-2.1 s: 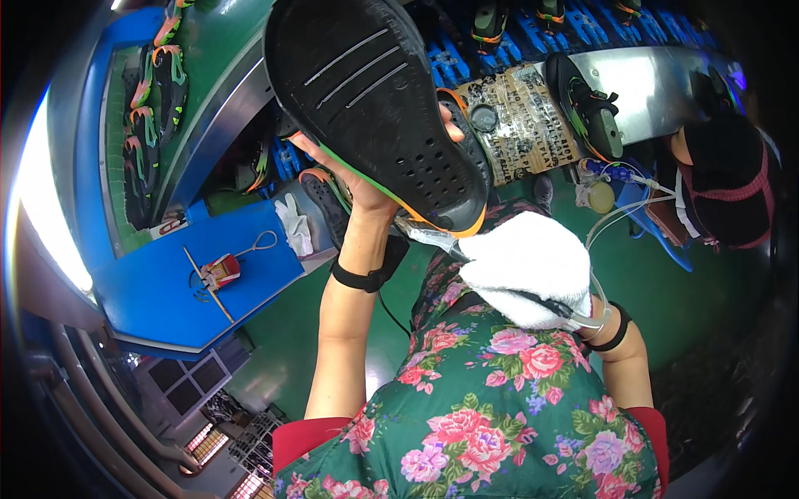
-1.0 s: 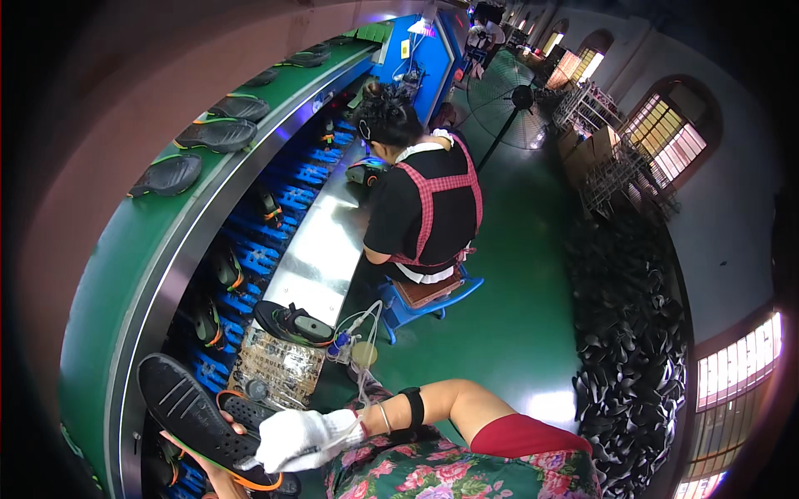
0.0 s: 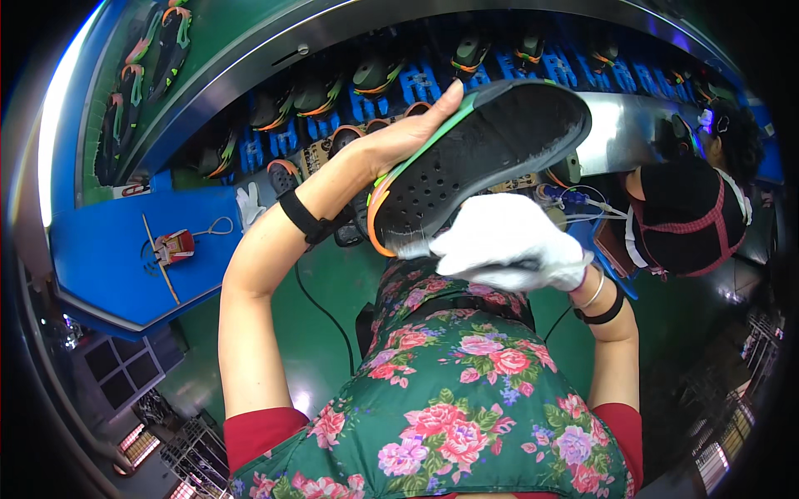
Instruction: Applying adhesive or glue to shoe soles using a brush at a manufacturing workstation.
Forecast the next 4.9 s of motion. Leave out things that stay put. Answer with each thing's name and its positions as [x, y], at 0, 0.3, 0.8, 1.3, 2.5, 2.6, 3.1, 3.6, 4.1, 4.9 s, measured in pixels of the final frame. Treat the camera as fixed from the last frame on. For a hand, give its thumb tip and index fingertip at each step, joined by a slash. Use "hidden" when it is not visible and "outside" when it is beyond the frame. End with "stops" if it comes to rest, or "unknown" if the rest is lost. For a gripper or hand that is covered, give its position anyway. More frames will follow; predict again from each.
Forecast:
black shoe sole with orange and green rim: [474, 156] [411, 159] [412, 148] [408, 137] [403, 133] [400, 134] [382, 94] [363, 90] [364, 89] [418, 87]
glue brush with feed tube: [472, 258] [504, 207] [513, 194] [513, 211] [458, 142] [453, 144] [434, 188] [449, 191] [474, 216] [465, 208]
left hand: [457, 84]/[484, 138] [393, 106]/[432, 112] [425, 103]/[477, 117] [380, 129]/[431, 119] [365, 147]/[442, 129] [363, 143]/[445, 124] [340, 120]/[436, 84] [322, 110]/[425, 62] [318, 105]/[412, 56] [345, 88]/[452, 91]
right hand: [467, 268]/[448, 265] [466, 237]/[458, 219] [480, 195]/[476, 180] [480, 215]/[480, 194] [448, 178]/[437, 140] [446, 180]/[436, 145] [434, 198]/[427, 170] [437, 219]/[428, 192] [459, 225]/[457, 209] [456, 226]/[451, 210]

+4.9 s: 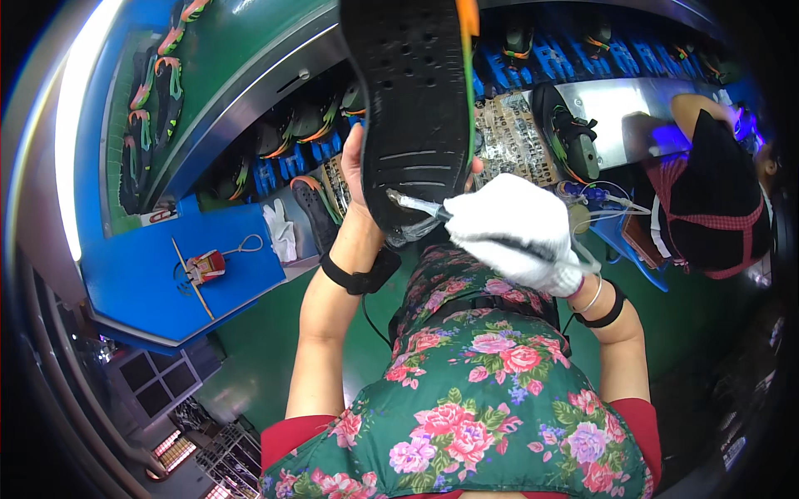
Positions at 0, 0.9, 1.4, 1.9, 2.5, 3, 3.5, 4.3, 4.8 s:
black shoe sole with orange and green rim: [415, 106] [452, 113] [431, 157] hidden hidden hidden hidden hidden hidden
glue brush with feed tube: [468, 227] [458, 236] [490, 137] [516, 169] [558, 182] [596, 181] [499, 138] [482, 119] [517, 133]
black shoe sole with orange and green rim: hidden hidden hidden hidden hidden outside [415, 202] [408, 157] [446, 124]
left hand: [341, 118]/[451, 104] [375, 111]/[435, 107] [379, 154]/[446, 145] [175, 106]/[218, 59] outside outside [382, 104]/[405, 110] [404, 114]/[430, 108] [490, 27]/[523, 24]
right hand: [462, 244]/[453, 231] [455, 256]/[447, 243] [471, 149]/[465, 131] [515, 171]/[508, 155] [552, 182]/[543, 171] [582, 171]/[574, 156] [502, 140]/[484, 121] [468, 131]/[442, 112] [493, 146]/[476, 120]

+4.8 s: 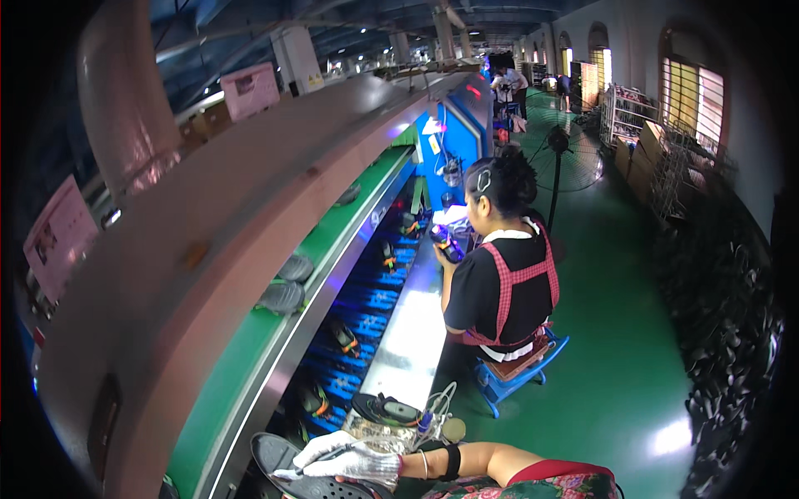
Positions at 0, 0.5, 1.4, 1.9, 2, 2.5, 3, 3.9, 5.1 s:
glue brush with feed tube: [318, 460] [341, 436] [342, 451] [330, 487] [322, 480] [301, 484] outside outside outside
black shoe sole with orange and green rim: [300, 477] [302, 433] [319, 465] outside outside outside [321, 491] [317, 495] outside
left hand: [275, 429]/[287, 410] [281, 372]/[296, 343] [285, 415]/[293, 379] outside/[298, 482] outside/[300, 489] outside/[322, 484] outside/[314, 487] outside/[332, 483] outside/[303, 490]
right hand: [313, 473]/[302, 468] [336, 450]/[324, 443] [339, 465]/[324, 459] [321, 495]/[310, 487] [322, 491]/[310, 486] [319, 498]/[295, 495] outside outside outside

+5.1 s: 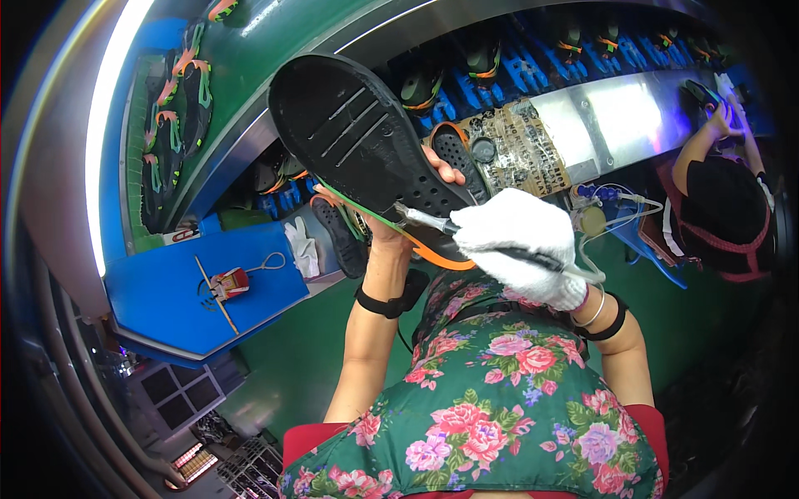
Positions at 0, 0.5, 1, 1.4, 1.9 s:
glue brush with feed tube: [474, 240] [490, 242] [500, 245] [499, 254] [508, 244]
black shoe sole with orange and green rim: [372, 156] [369, 148] [370, 140] [377, 136] [398, 132]
left hand: [338, 187]/[426, 158] [323, 172]/[430, 150] [352, 151]/[428, 146] [337, 151]/[430, 143] [322, 160]/[441, 130]
right hand: [470, 254]/[462, 244] [480, 256]/[476, 245] [489, 256]/[487, 244] [489, 261]/[486, 248] [501, 252]/[499, 243]

